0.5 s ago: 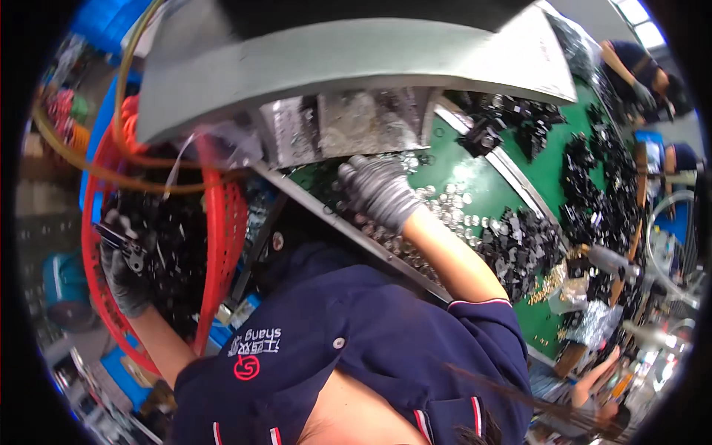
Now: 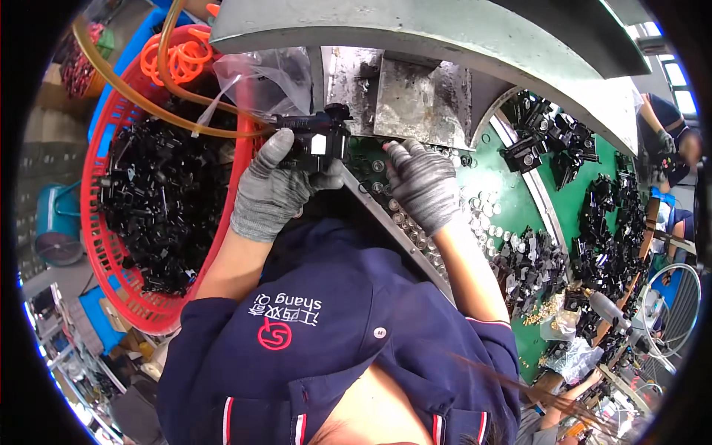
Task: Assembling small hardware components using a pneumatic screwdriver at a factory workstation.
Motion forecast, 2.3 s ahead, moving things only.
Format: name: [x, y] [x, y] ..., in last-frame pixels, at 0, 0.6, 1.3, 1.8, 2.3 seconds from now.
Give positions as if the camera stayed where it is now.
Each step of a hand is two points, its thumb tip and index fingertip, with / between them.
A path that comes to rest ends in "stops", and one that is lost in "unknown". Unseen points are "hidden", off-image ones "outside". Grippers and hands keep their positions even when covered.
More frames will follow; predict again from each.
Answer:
black plastic housing: [311, 139] [346, 142] [394, 135] [397, 137] [396, 145]
left hand: [283, 142]/[323, 124] [320, 130]/[355, 113] [378, 140]/[402, 107] [378, 152]/[397, 110] [393, 177]/[379, 105]
right hand: [386, 169]/[389, 156] [399, 161]/[406, 152] [406, 163]/[409, 158] [398, 177]/[404, 170] [407, 169]/[408, 153]

